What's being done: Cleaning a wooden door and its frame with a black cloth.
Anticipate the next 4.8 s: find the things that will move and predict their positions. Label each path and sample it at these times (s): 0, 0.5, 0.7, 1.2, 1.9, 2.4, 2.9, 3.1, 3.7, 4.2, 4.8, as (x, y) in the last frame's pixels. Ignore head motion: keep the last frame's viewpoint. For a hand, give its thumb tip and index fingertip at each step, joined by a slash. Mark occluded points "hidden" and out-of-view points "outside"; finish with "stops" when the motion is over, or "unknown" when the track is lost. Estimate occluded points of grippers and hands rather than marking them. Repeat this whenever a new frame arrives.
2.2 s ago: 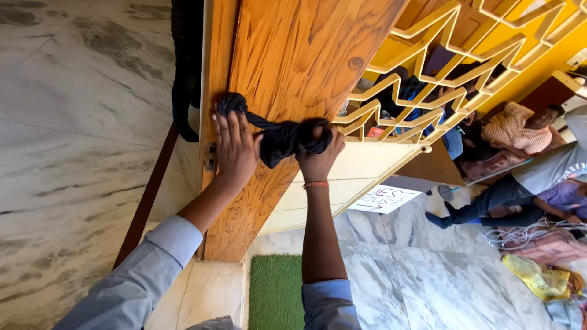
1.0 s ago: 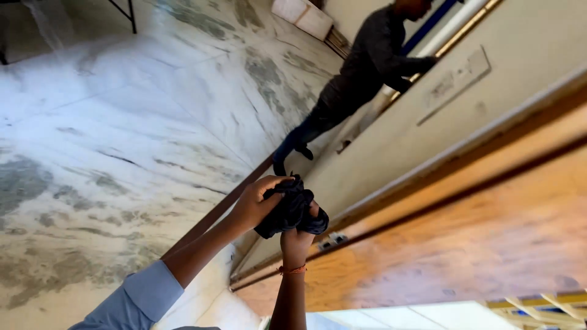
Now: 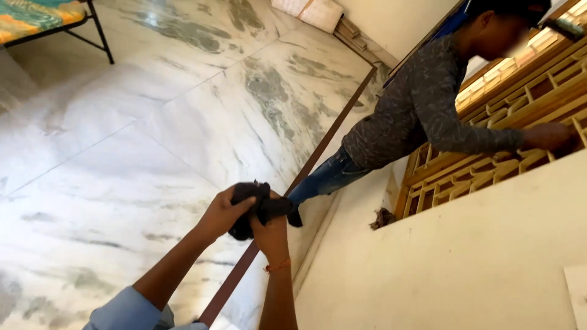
black cloth: (256, 208) (278, 77) (293, 59) (318, 17) (358, 16) (407, 26) (436, 76) (457, 77) (541, 50) (543, 39) (492, 50)
left hand: (253, 199)/(256, 192) (275, 72)/(277, 66) (288, 50)/(290, 56) (314, 13)/(316, 16) (357, 12)/(360, 16) (406, 25)/(408, 27) (437, 75)/(442, 79) (459, 71)/(467, 74) (524, 51)/(534, 48) (528, 47)/(542, 36) (485, 51)/(494, 47)
right hand: (247, 212)/(256, 192) (277, 77)/(282, 70) (293, 58)/(298, 56) (317, 18)/(322, 15) (356, 17)/(363, 17) (405, 26)/(415, 21) (433, 75)/(439, 78) (446, 80)/(453, 83) (534, 56)/(542, 52) (540, 38)/(545, 40) (486, 53)/(496, 50)

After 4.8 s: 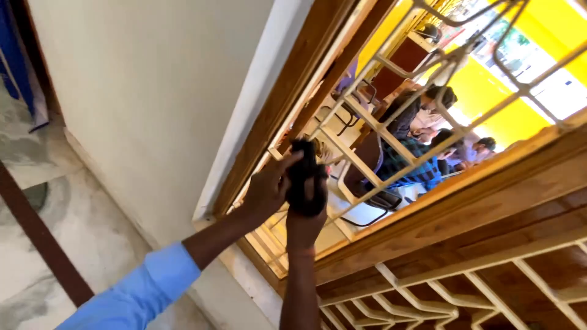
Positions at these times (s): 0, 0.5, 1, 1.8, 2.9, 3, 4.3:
black cloth: (305, 177) (278, 69) (331, 7) (318, 50) (263, 126) (254, 134) outside
left hand: (286, 179)/(298, 160) (260, 93)/(273, 56) (306, 37)/outside (286, 77)/(300, 52) (243, 143)/(252, 126) (239, 153)/(248, 138) unknown
right hand: (297, 190)/(320, 178) (270, 82)/(279, 68) (309, 35)/(329, 15) (300, 69)/(327, 47) (252, 135)/(263, 126) (246, 143)/(254, 129) outside

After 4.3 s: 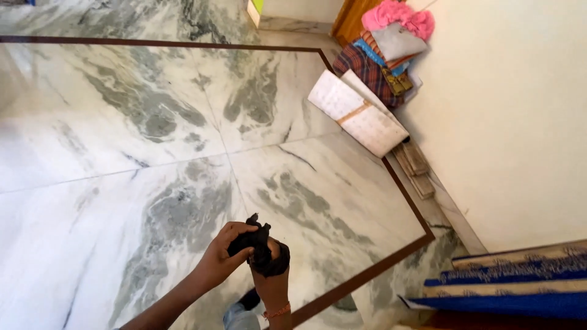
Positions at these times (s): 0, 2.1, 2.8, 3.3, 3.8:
black cloth: (258, 245) outside outside outside outside
left hand: (252, 250)/(255, 229) outside outside outside outside
right hand: (248, 253)/(264, 238) outside outside outside outside

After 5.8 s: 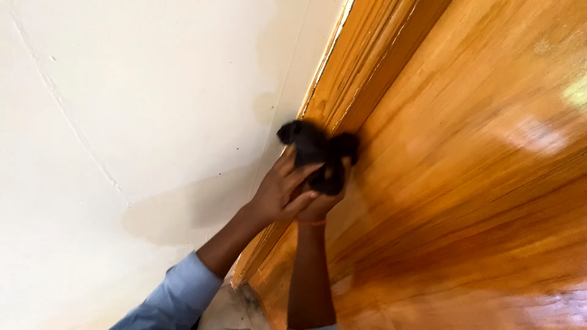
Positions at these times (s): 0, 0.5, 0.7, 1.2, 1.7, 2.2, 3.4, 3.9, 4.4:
black cloth: (319, 154) (311, 175) (326, 150) (337, 185) (338, 223) (373, 189) (336, 226) (347, 242) (371, 185)
left hand: (314, 192)/(319, 163) (307, 208)/(311, 183) (317, 184)/(323, 160) (307, 205)/(311, 190) (320, 249)/(331, 219) (347, 218)/(359, 184) (320, 248)/(327, 224) (332, 260)/(339, 232) (346, 210)/(364, 182)
right hand: (328, 158)/(352, 143) (337, 177)/(340, 163) (329, 165)/(345, 154) (352, 191)/(364, 183) (331, 234)/(342, 226) (373, 206)/(375, 199) (321, 245)/(338, 232) (332, 252)/(352, 246) (358, 204)/(375, 200)

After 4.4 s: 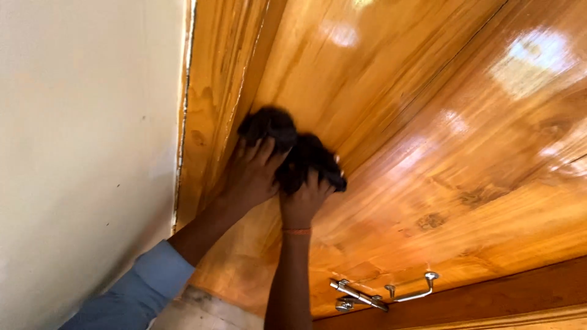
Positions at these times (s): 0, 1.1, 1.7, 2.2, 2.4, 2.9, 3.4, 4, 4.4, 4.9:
black cloth: (292, 151) (303, 208) (306, 149) (257, 213) (292, 148) (262, 200) (298, 123) (268, 190) (312, 187) (313, 196)
left hand: (279, 184)/(285, 152) (294, 223)/(293, 210) (290, 162)/(292, 147) (258, 219)/(261, 207) (291, 164)/(290, 155) (261, 217)/(260, 208) (287, 137)/(289, 122) (264, 196)/(266, 186) (307, 200)/(314, 188) (307, 210)/(307, 195)
right hand: (287, 173)/(300, 163) (300, 215)/(316, 210) (308, 170)/(327, 158) (260, 221)/(266, 212) (297, 173)/(300, 163) (269, 208)/(276, 201) (299, 146)/(305, 132) (283, 204)/(295, 194) (313, 192)/(328, 184) (315, 221)/(321, 201)

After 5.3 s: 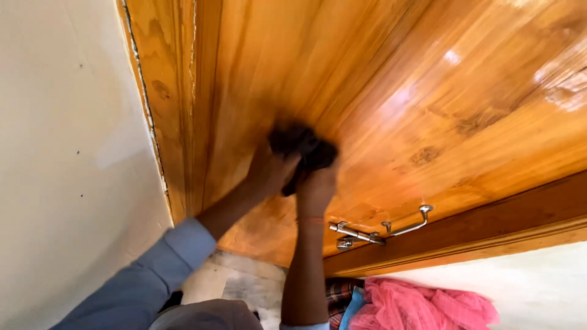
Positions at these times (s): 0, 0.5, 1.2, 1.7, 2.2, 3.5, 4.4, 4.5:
black cloth: (303, 151) (335, 120) (277, 200) (314, 151) (335, 145) (305, 173) (343, 195) (339, 206)
left hand: (297, 165)/(300, 146) (324, 143)/(325, 113) (268, 201)/(269, 185) (295, 168)/(298, 145) (310, 158)/(308, 131) (294, 183)/(293, 179) (328, 213)/(333, 198) (324, 221)/(329, 208)
right hand: (309, 160)/(324, 144) (320, 123)/(331, 112) (274, 197)/(273, 189) (304, 160)/(322, 142) (328, 159)/(341, 138) (302, 175)/(312, 165) (345, 193)/(353, 187) (343, 203)/(349, 196)

